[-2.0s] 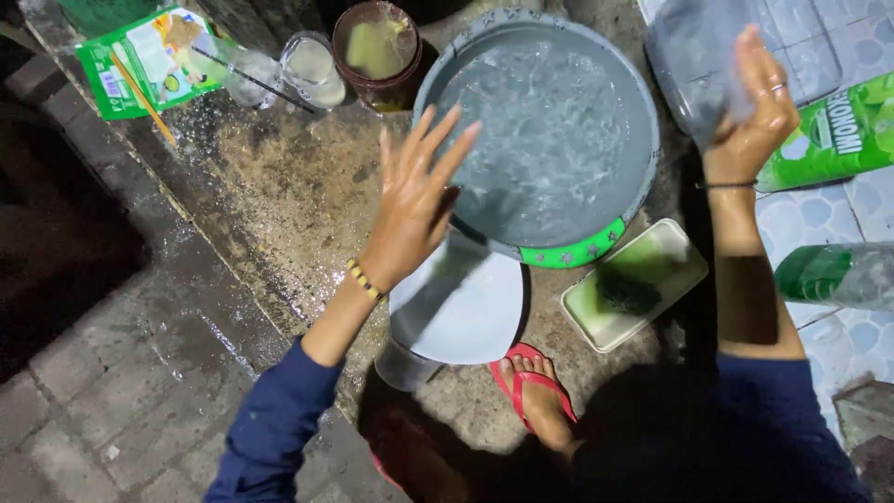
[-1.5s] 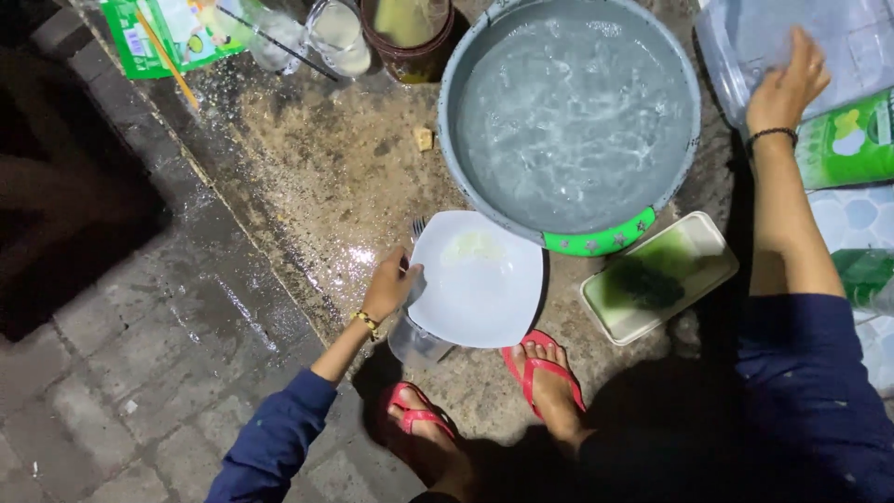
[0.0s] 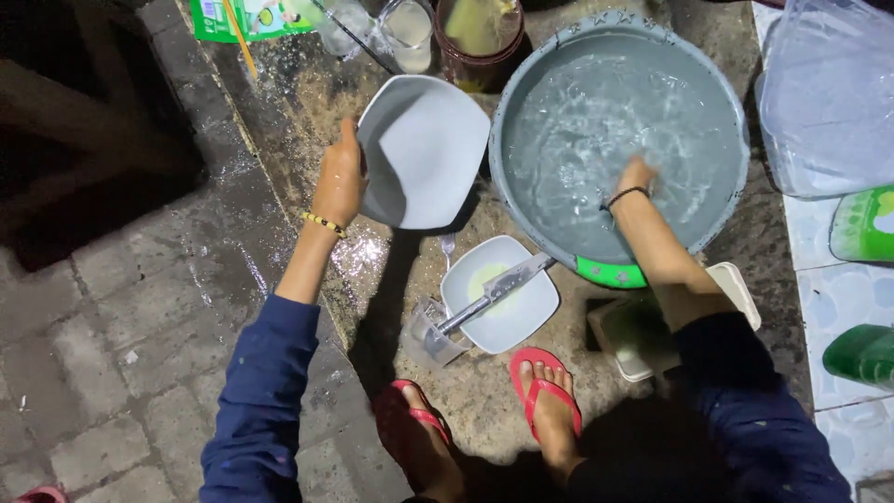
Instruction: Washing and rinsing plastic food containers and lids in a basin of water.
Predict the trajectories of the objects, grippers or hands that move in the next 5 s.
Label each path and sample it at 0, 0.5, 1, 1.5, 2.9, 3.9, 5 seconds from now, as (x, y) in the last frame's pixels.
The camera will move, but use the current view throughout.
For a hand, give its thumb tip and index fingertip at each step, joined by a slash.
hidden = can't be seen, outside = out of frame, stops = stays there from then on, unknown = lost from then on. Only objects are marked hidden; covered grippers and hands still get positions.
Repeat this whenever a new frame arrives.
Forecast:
white square plate: (422, 151) (404, 151) (400, 181) (406, 177) (566, 172) stops
steel kitchen knife: (496, 291) (496, 291) (496, 291) (496, 291) (413, 191) (411, 169) (528, 141)
left hand: (366, 163)/(365, 136) (354, 170)/(353, 134) (410, 201)/(429, 189) (434, 191)/(455, 177) (391, 232)/(393, 221) (421, 181)/(440, 190) (522, 177)/(520, 164)
right hand: (628, 142)/(635, 151) (537, 77)/(489, 88) (533, 123)/(506, 135) (496, 165)/(470, 149) (544, 125)/(513, 146) (538, 140)/(532, 136) (530, 188)/(538, 158)

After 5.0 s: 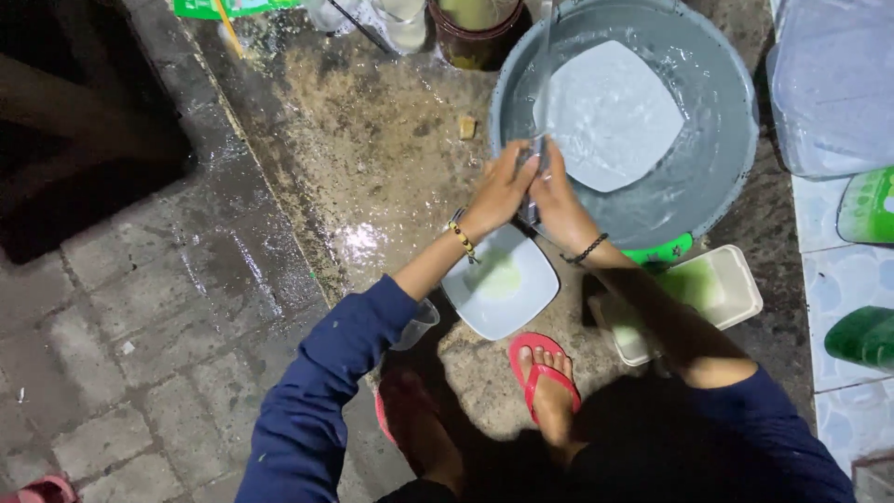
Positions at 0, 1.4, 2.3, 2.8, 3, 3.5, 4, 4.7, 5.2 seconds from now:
white square bowl: (500, 282) (500, 282) (500, 282) (500, 282) (501, 283) (472, 236) (407, 170) (465, 140) (607, 150)
steel kitchen knife: (541, 119) (577, 139) stops
metal fork: hidden (452, 183) (578, 155) (618, 151) hidden hidden hidden hidden hidden
left hand: (531, 157)/(528, 143) (446, 198)/(458, 192) (580, 186)/(581, 173) (463, 251)/(474, 230) (450, 260)/(458, 243) (444, 228)/(440, 224) (372, 177)/(383, 139) (416, 173)/(425, 142) (379, 311)/(376, 301)
right hand: (538, 169)/(547, 137) (488, 174)/(472, 185) (573, 138)/(583, 120) (618, 156)/(618, 136) (576, 192)/(582, 187) (486, 204)/(465, 191) (581, 159)/(579, 164) (564, 135)/(535, 79) (659, 159)/(666, 143)

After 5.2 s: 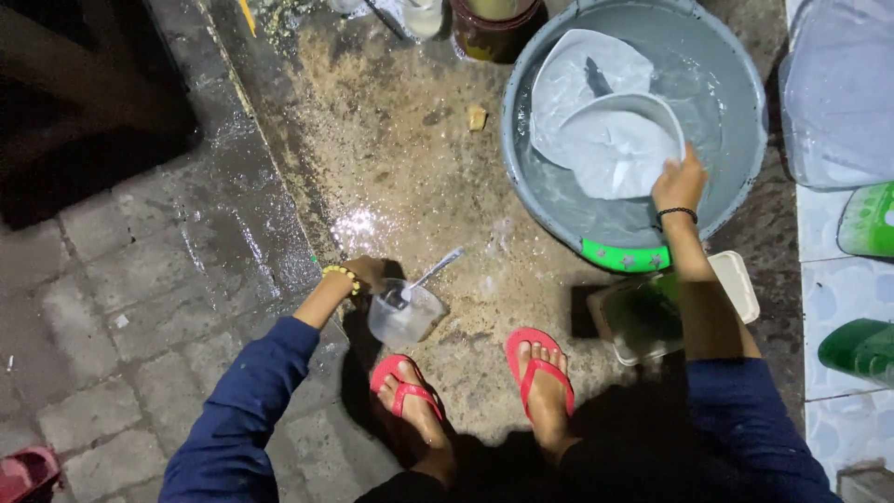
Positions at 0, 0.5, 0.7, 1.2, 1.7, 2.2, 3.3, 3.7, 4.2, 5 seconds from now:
white square bowl: (622, 145) (610, 167) (660, 120) (500, 68) (555, 27) (722, 127) (678, 189) (590, 107) (507, 65) (722, 90)
clear round plastic cup: (405, 313) (395, 225) (368, 190) (426, 164) (450, 119) (590, 141) (595, 118) stops
metal spoon: (427, 275) (427, 275) (427, 275) (427, 275) (427, 275) (427, 275) (456, 214) (454, 202) (453, 196) (573, 91)
left hand: (382, 295)/(379, 285) (383, 213)/(388, 195) (364, 186)/(361, 184) (399, 159)/(400, 165) (430, 135)/(425, 139) (552, 154)/(554, 129) (423, 217)/(418, 213) (420, 155)/(420, 154) (458, 163)/(434, 126) (574, 108)/(553, 110)
right hand: (671, 159)/(679, 144) (652, 183)/(661, 172) (722, 142)/(723, 121) (582, 90)/(575, 57) (634, 59)/outside (771, 176)/(798, 132) (727, 217)/(719, 194) (624, 156)/(635, 119) (569, 106)/(574, 64) (752, 142)/(779, 102)

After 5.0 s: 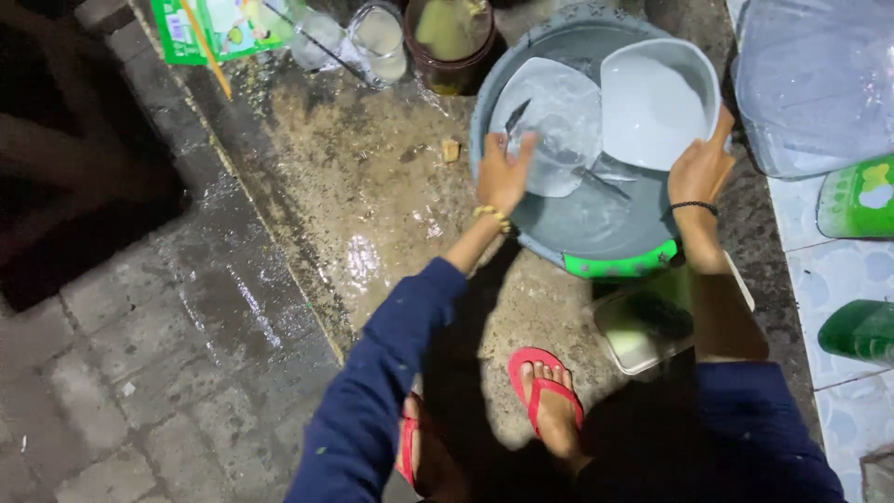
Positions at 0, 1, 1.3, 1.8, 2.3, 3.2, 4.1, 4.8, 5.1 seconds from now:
white square bowl: (659, 105) (620, 143) (626, 101) (613, 57) (645, 39) (636, 80) (657, 53) (618, 109) (648, 69)
clear round plastic cup: (559, 133) (566, 210) (569, 200) (564, 181) (574, 173) (592, 183) (574, 157) (534, 115) (536, 130)
metal spoon: (510, 129) (546, 169) (552, 162) (548, 156) (544, 149) (599, 217) hidden hidden (494, 75)
left hand: (524, 136)/(508, 139) (532, 198)/(530, 189) (540, 203)/(532, 173) (526, 181)/(522, 173) (526, 184)/(530, 170) (567, 202)/(585, 203) (518, 159)/(529, 133) (495, 136)/(487, 87) (501, 145)/(491, 101)
right hand: (703, 146)/(720, 107) (662, 163)/(667, 154) (645, 137)/(658, 127) (620, 97)/(641, 92) (673, 78)/(702, 56) (641, 131)/(655, 123) (683, 87)/(720, 65) (623, 162)/(636, 139) (643, 125)/(669, 114)

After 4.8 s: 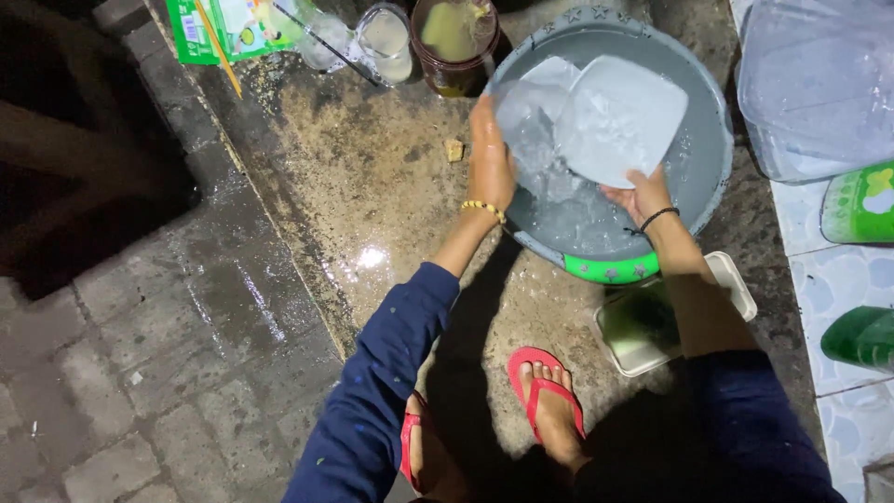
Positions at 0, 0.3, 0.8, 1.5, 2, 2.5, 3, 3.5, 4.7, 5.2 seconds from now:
white square bowl: (620, 120) (650, 81) (647, 46) (814, 64) (720, 77) outside stops
clear round plastic cup: (534, 126) (537, 140) (540, 119) (542, 128) (491, 127) (477, 152) (539, 157) (668, 130) (880, 109) (880, 109)
metal spoon: hidden (494, 87) (561, 119) (557, 118) (453, 161) (434, 168) (486, 144) (551, 162) (566, 167) (754, 91)
left hand: (496, 146)/(487, 98) (503, 154)/(493, 111) (516, 165)/(542, 128) (488, 153)/(548, 113) (459, 128)/(460, 107) (444, 167)/(441, 138) (501, 162)/(496, 128) (562, 192)/(560, 161) (572, 175)/(583, 162) (578, 190)/(569, 159)
right hand: (625, 172)/(639, 150) (644, 136)/(672, 125) (659, 81)/(702, 59) (794, 120)/(858, 109) (760, 138)/(822, 74) outside (695, 159)/(701, 120) (669, 142)/(698, 127) (607, 221)/(587, 208) (758, 119)/(746, 117)

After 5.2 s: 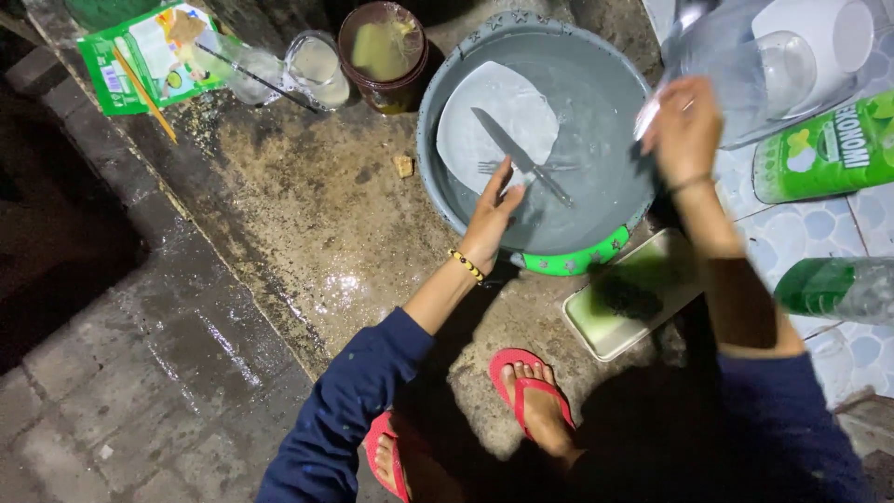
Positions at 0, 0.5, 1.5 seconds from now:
metal spoon: (668, 70) (714, 32) hidden
left hand: (521, 185)/(510, 156) (504, 203)/(497, 175) (480, 181)/(460, 181)
right hand: (675, 95)/(665, 94) (693, 48)/(706, 41) (561, 189)/(556, 176)

